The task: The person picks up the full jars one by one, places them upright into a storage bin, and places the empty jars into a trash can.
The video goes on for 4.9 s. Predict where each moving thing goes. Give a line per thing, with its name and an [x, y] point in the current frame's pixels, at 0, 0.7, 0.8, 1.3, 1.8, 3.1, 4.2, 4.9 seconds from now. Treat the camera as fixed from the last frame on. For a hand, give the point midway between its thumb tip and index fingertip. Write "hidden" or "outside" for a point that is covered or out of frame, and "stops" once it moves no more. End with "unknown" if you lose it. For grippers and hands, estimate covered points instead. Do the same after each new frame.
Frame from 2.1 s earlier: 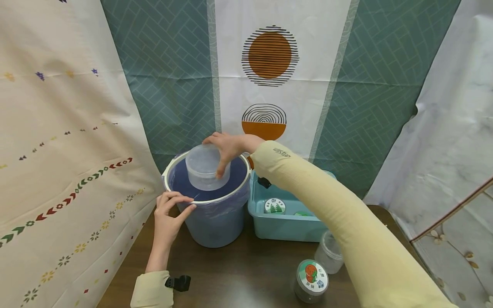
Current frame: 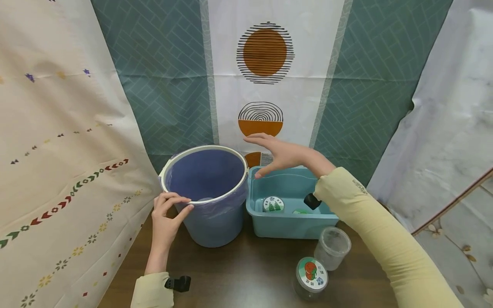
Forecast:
tall clear plastic jar: [332, 248] [332, 248] [332, 248] [332, 248] [332, 248] [333, 249] [323, 231] [299, 198]
right hand: [247, 157] [290, 187] [298, 192] [326, 220] [329, 238] [330, 243] [320, 222] [299, 189]

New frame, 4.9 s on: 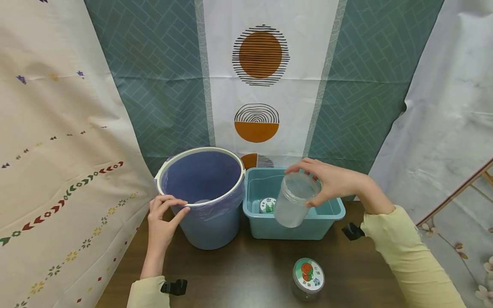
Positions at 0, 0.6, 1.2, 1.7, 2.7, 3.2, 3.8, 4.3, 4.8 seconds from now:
tall clear plastic jar: [295, 199] [261, 169] [234, 152] [214, 158] [207, 171] [208, 172] [220, 195] stops
right hand: [295, 190] [261, 159] [228, 143] [207, 146] [196, 158] [197, 155] [205, 152] [219, 149] [238, 160]

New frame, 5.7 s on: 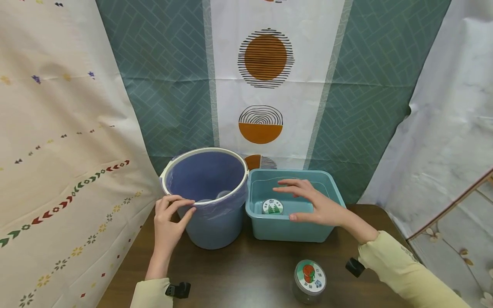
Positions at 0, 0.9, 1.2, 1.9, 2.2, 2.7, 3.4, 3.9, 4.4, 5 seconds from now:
clear jar with tomato-label lid: [309, 281] [309, 281] [309, 281] [309, 283] [308, 283] [306, 273] [296, 250] [286, 228] [265, 200] [241, 174]
right hand: [281, 205] [292, 252] [296, 261] [303, 283] [302, 284] [302, 273] [293, 248] [281, 226] [259, 201] [235, 172]

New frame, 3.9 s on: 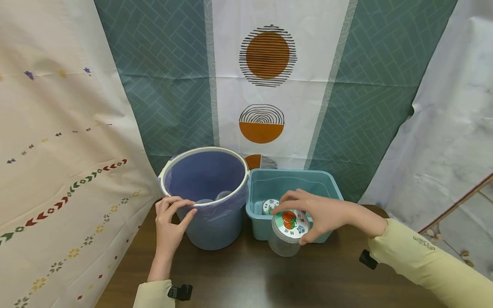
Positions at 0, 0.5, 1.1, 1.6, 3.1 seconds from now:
clear jar with tomato-label lid: [289, 230] [267, 202] [243, 175] [219, 166] [212, 191]
right hand: [284, 229] [261, 203] [236, 173] [211, 164] [216, 153]

